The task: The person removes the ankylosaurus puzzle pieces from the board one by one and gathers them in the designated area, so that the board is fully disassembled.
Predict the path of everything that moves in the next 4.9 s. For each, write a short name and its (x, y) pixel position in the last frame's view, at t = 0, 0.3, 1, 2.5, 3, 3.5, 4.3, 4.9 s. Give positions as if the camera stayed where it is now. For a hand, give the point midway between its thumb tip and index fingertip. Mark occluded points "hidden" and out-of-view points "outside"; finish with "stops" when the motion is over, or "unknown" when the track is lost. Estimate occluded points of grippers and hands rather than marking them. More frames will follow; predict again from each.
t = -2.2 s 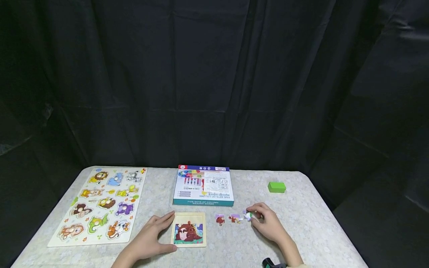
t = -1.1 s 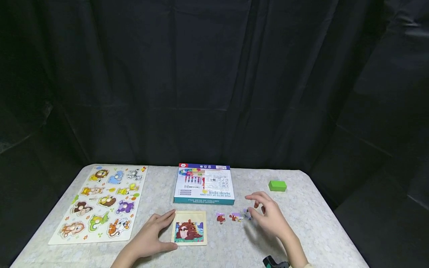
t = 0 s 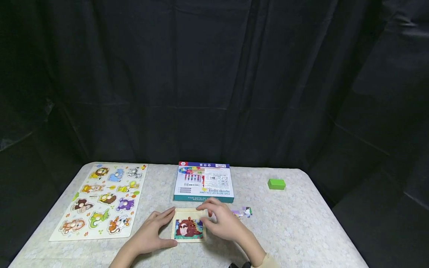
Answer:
right hand: (208, 210) (198, 212) (191, 214) stops

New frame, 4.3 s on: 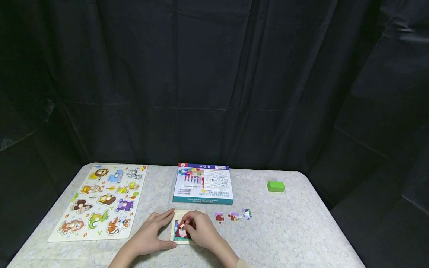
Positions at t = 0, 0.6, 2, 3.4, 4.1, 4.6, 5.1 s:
blue, brown and pink jigsaw piece: (180, 227) (181, 225) (204, 212) (220, 231) stops
right hand: (192, 220) (192, 218) (216, 207) (230, 225) stops

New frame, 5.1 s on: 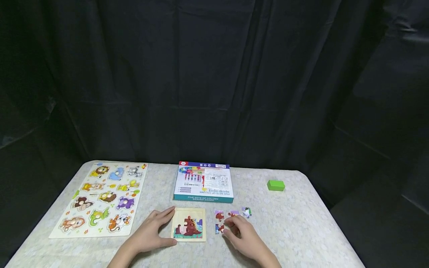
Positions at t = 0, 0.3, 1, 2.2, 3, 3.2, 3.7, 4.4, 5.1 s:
right hand: (230, 222) (231, 218) (225, 202) (198, 209) (199, 217) stops

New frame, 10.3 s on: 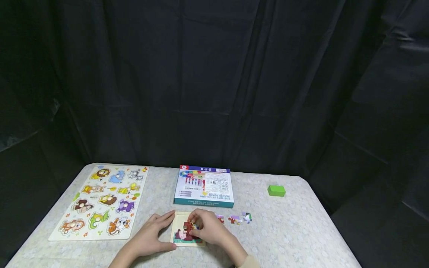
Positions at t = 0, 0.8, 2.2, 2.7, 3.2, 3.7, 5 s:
dark red-brown jigsaw piece: (189, 227) (188, 224) (239, 234) stops
right hand: (197, 222) (197, 216) (246, 228) (243, 229) (243, 227) (242, 228) (240, 213)

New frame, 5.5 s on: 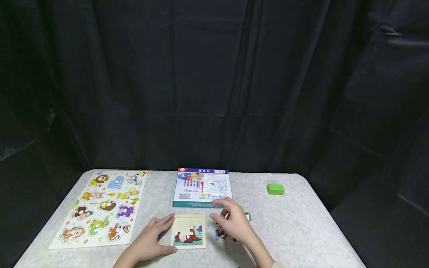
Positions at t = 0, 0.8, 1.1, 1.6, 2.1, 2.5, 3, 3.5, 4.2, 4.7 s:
right hand: (219, 205) (211, 223) (210, 223) (208, 225) stops

